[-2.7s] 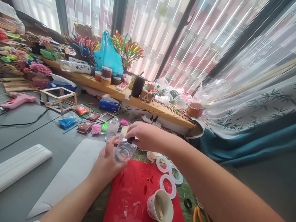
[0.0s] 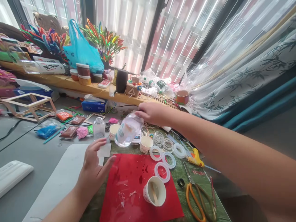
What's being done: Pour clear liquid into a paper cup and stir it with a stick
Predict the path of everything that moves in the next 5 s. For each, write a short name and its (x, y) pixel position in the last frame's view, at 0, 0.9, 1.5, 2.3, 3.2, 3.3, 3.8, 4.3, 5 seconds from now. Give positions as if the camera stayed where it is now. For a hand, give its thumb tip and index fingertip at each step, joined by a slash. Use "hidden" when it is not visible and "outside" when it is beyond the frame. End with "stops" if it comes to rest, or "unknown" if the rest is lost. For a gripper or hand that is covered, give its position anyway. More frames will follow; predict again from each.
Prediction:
large clear labelled bottle with black cap: (129, 129) (172, 126) (169, 125) (166, 124) stops
small clear bottle: (99, 129) (99, 129) (99, 129) (99, 129) (105, 129) (105, 129) (141, 150) (134, 149) (143, 155)
small black bottle cap: (181, 183) (181, 183) (181, 183) (181, 183) (180, 165) (180, 162) (156, 144) (148, 143) hidden
left hand: (112, 154)/(106, 142) (113, 152)/(115, 150) (113, 152)/(115, 148) (114, 153)/(110, 156) unknown
right hand: (134, 114)/(140, 117) (174, 119)/(175, 116) unknown

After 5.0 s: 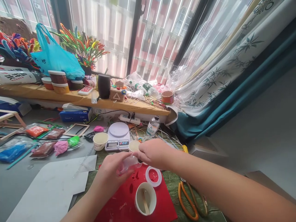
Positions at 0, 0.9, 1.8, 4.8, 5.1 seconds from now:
small clear bottle: (130, 163) (143, 125) stops
left hand: (131, 167)/(131, 154) (122, 158)/(117, 166) (119, 158)/(119, 165) (138, 206)/(138, 159) (130, 216)/(135, 165)
right hand: (135, 158)/(144, 157) (145, 119)/(147, 117) (160, 139)/(156, 138) unknown

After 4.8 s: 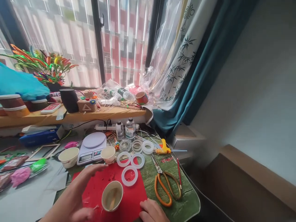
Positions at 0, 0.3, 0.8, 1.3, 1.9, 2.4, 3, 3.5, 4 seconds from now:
white paper mixing cup: (112, 196) (112, 196) (115, 198) (108, 200) (99, 176) (103, 176) stops
wooden stirring stick: (113, 200) (113, 200) (113, 200) (108, 205) (100, 175) (109, 170) (109, 173) (107, 175) (111, 172)
left hand: (91, 215)/(102, 167) outside/(104, 175) (109, 213)/(116, 180) (107, 206)/(112, 187) (98, 181)/(102, 170) (100, 183)/(106, 170) (101, 182)/(106, 168) stops

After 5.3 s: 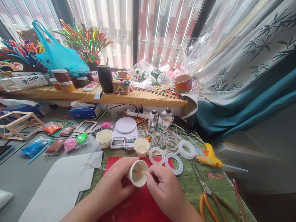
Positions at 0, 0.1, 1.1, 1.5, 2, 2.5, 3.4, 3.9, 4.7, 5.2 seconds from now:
wooden stirring stick: (141, 172) (144, 167) (144, 165) (142, 168) (142, 174) (144, 169) (146, 172) (144, 167) (142, 171) (142, 171)

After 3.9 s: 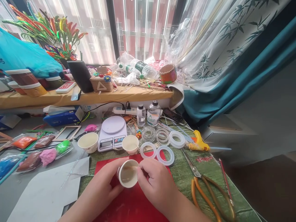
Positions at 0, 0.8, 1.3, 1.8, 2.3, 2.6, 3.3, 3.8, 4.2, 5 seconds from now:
wooden stirring stick: (133, 168) (131, 172) (131, 172) (133, 175) (138, 167) (131, 171) (137, 168) (131, 170) (131, 168) (136, 165)

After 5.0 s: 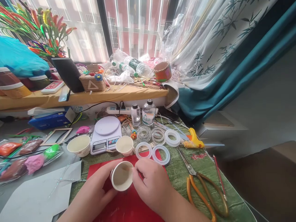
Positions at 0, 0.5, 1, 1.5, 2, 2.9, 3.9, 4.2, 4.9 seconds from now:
wooden stirring stick: (130, 168) (127, 167) (127, 168) (127, 169) (123, 177) (123, 171) (126, 170) (123, 177) (127, 178)
right hand: (133, 173)/(142, 182) (136, 168)/(143, 179) (137, 165)/(141, 176) (134, 172)/(142, 182) (132, 174)/(141, 185) (133, 169)/(134, 181) (132, 171)/(132, 181) (130, 174)/(129, 183) (133, 174)/(138, 184)

